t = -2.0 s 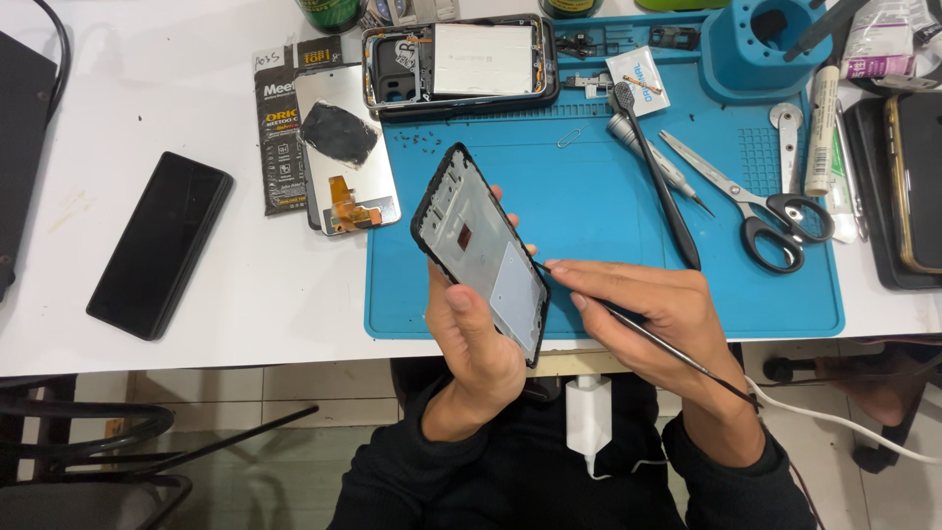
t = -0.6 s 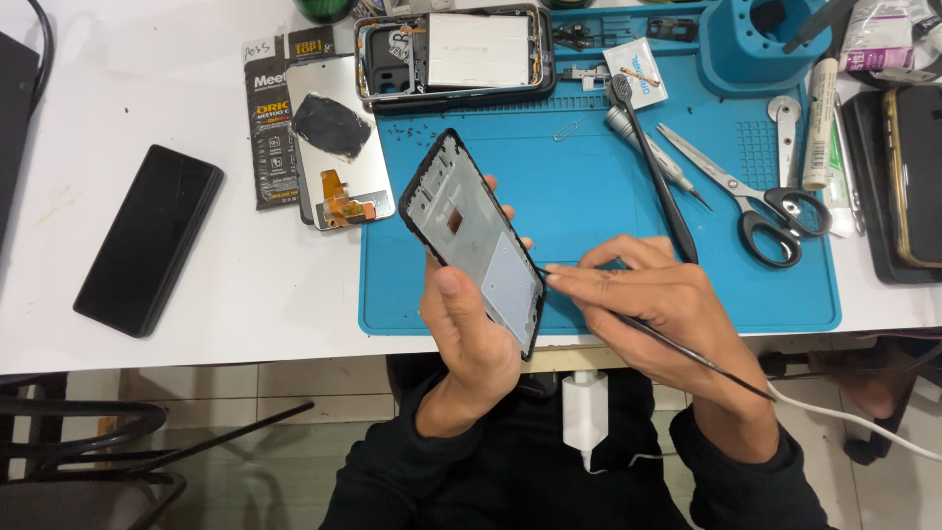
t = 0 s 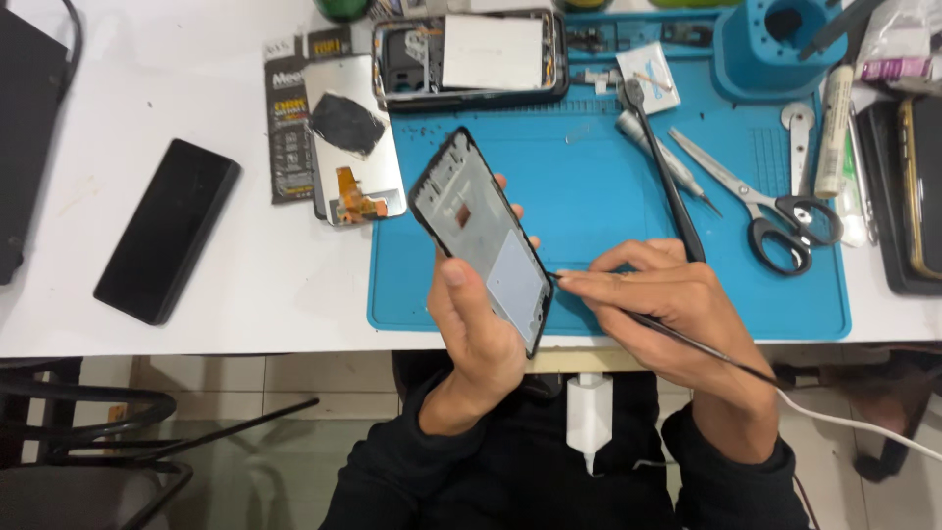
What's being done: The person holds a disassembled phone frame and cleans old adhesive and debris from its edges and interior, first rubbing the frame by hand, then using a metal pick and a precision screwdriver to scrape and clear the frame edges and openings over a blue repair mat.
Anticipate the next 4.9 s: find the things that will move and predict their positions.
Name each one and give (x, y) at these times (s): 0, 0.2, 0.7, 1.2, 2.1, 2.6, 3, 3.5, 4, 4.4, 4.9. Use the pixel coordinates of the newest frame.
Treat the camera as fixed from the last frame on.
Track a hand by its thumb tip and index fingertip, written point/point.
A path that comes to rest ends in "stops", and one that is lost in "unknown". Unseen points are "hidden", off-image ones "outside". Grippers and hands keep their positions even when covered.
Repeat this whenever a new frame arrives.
black and gray phone frame: (481, 240) (477, 241) (463, 252) (475, 252) (475, 244) (474, 242) stops
thin metal pry pick: (665, 331) (657, 328) (597, 180) (536, 233) stops
silver precision screwdriver: (664, 159) (664, 159) (664, 159) (657, 152) (685, 263) (648, 281) (644, 292) (644, 302) (644, 306) (640, 294) (645, 292)
black-handled brush: (664, 171) (664, 171) (664, 171) (662, 163) (608, 174) stops
left hand: (445, 269)/(475, 186) (443, 274)/(476, 190) (425, 290)/(440, 193) (437, 284)/(457, 195) (433, 267)/(462, 183) (432, 267)/(457, 183) stops
right hand: (588, 309)/(563, 273) (583, 300)/(554, 266) (574, 221)/(622, 255) (660, 195)/(682, 168) (620, 249)/(649, 239) (590, 269)/(615, 266) (587, 280)/(612, 278) (576, 287)/(574, 260) (570, 287)/(553, 278) (572, 272)/(555, 264) (573, 274)/(558, 275)

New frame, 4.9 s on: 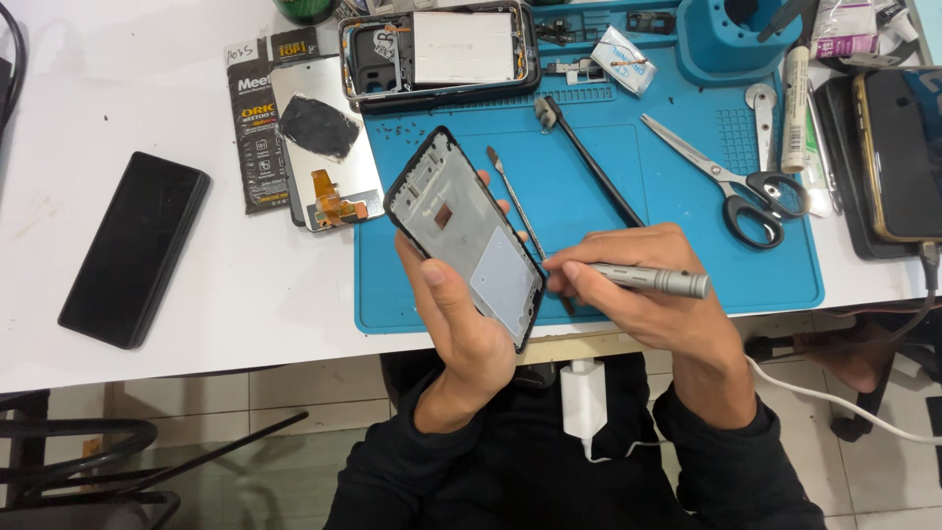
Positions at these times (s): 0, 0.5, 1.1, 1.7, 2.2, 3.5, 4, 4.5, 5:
black and gray phone frame: (465, 237) (464, 237) (464, 238) (462, 238) (462, 238) (461, 240) (466, 239) (475, 251) (478, 256)
left hand: (427, 266)/(439, 184) (429, 266)/(438, 187) (427, 266)/(437, 186) (427, 266)/(437, 186) (427, 266)/(430, 184) (429, 268)/(427, 189) (428, 266)/(432, 186) (456, 296)/(444, 204) (464, 308)/(443, 215)
right hand: (566, 266)/(551, 268) (565, 275)/(552, 276) (567, 265)/(552, 264) (565, 272)/(550, 268) (562, 273)/(548, 274) (561, 274)/(551, 281) (559, 266)/(545, 273) (563, 261)/(552, 279) (566, 270)/(558, 291)

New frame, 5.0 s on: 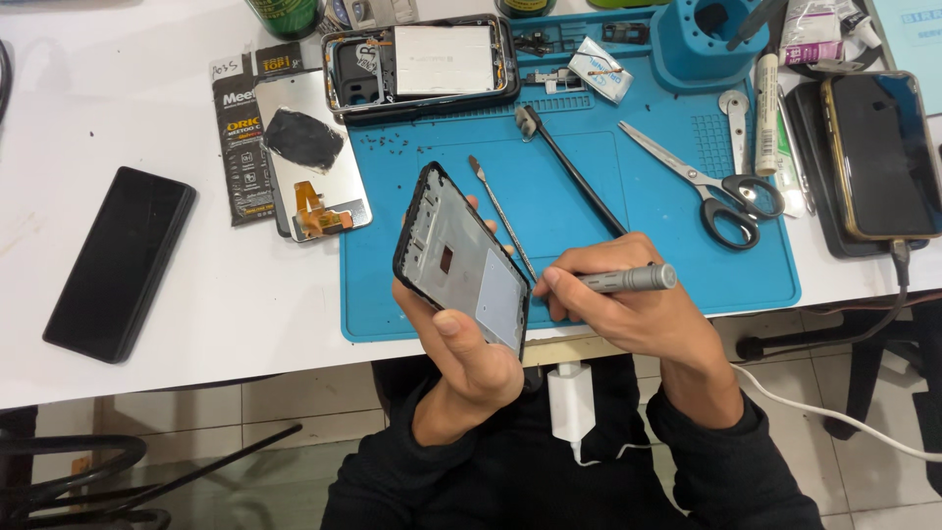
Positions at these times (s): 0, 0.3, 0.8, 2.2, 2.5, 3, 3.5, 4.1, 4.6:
black and gray phone frame: (462, 265) (455, 259) (447, 254) (451, 248) (450, 248) (417, 264) (411, 264) (425, 256) (425, 256)
thin metal pry pick: (511, 234) (511, 234) (511, 234) (511, 234) (511, 234) (508, 229) (510, 201) (518, 200) (518, 200)
silver precision screwdriver: (617, 281) (617, 294) (609, 291) (612, 271) (623, 261) (555, 276) (590, 251) (593, 261) (568, 296)
left hand: (449, 316)/(427, 225) (435, 304)/(422, 214) (412, 288)/(407, 202) (419, 280)/(428, 201) (412, 276)/(422, 199) (367, 304)/(356, 213) (354, 302)/(351, 211) (385, 286)/(381, 207) (382, 284)/(381, 206)
right hand: (551, 276)/(544, 297) (550, 300)/(543, 313) (545, 297)/(538, 313) (547, 263)/(535, 283) (556, 243)/(539, 256) (523, 253)/(544, 242) (537, 240)/(541, 221) (547, 212)/(549, 184) (523, 274)/(517, 253)

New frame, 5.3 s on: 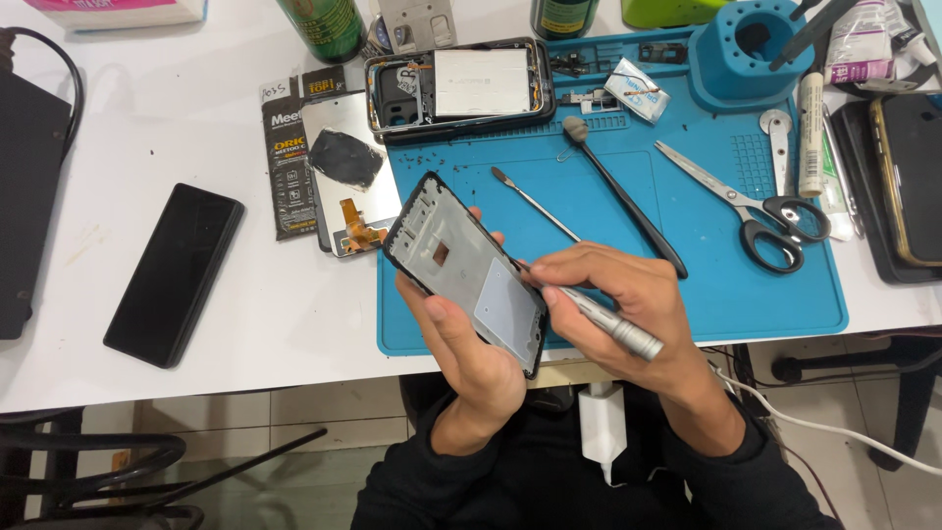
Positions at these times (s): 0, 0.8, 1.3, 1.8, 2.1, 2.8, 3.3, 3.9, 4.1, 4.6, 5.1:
silver precision screwdriver: (601, 317) (598, 319) (604, 323) (597, 321) (587, 324) (582, 339) (607, 321) (605, 333) (605, 334) (585, 317) (601, 318)
left hand: (430, 299)/(429, 223) (428, 299)/(433, 221) (427, 299)/(435, 224) (429, 297)/(437, 220) (437, 302)/(440, 222) (440, 306)/(444, 227) (442, 307)/(444, 226) (435, 304)/(436, 225) (435, 303)/(433, 224) (446, 304)/(452, 224) (446, 310)/(452, 230)
right hand: (550, 293)/(540, 275) (546, 294)/(538, 274) (551, 296)/(544, 280) (544, 289)/(537, 272) (537, 291)/(531, 264) (533, 301)/(532, 271) (555, 290)/(554, 256) (556, 303)/(549, 277) (554, 304)/(546, 279) (531, 269)/(524, 242) (545, 279)/(538, 252)

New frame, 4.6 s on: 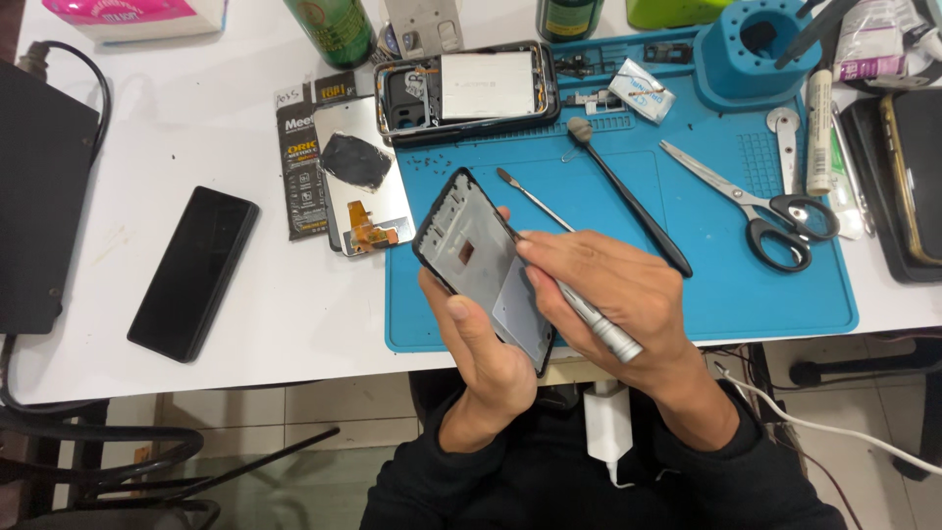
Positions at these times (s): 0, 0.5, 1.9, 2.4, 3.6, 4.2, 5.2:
silver precision screwdriver: (590, 315) (607, 316) (586, 296) (596, 310) (616, 292) (622, 293) (628, 259)
left hand: (452, 301)/(460, 224) (452, 307)/(460, 230) (463, 327)/(462, 240) (464, 319)/(463, 232) (477, 326)/(471, 236) stops
right hand: (536, 267)/(529, 241) (551, 277)/(544, 251) (524, 253)/(517, 214) (537, 266)/(528, 232) (548, 252)/(531, 222) (549, 254)/(536, 229) (579, 192)/(610, 225)

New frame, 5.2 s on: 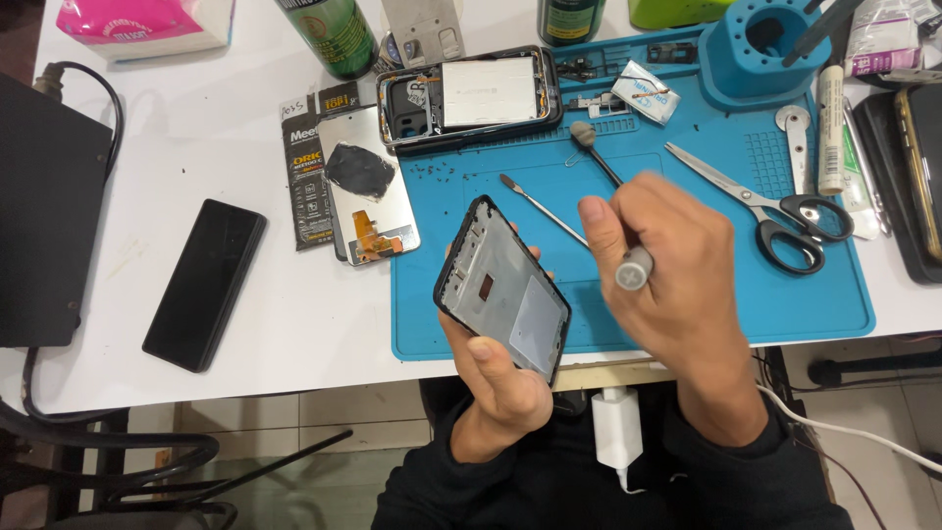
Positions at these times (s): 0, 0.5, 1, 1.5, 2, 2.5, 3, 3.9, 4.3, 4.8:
silver precision screwdriver: (634, 265) (593, 284) (603, 297) (627, 319) (628, 324) (629, 315) (624, 319) (605, 323) stops
left hand: (483, 340)/(474, 247) (487, 349)/(471, 253) (484, 343)/(469, 251) (484, 340)/(466, 248) (489, 347)/(465, 253) (484, 338)/(461, 252) (480, 344)/(454, 256) (471, 336)/(451, 253) (477, 337)/(455, 251) (478, 337)/(459, 250)
right hand: (583, 198)/(616, 231) (532, 272)/(537, 233) (564, 247)/(568, 240) (560, 287)/(560, 252) (563, 281)/(558, 260) (562, 277)/(554, 258) (556, 281)/(552, 261) (543, 284)/(534, 257) stops

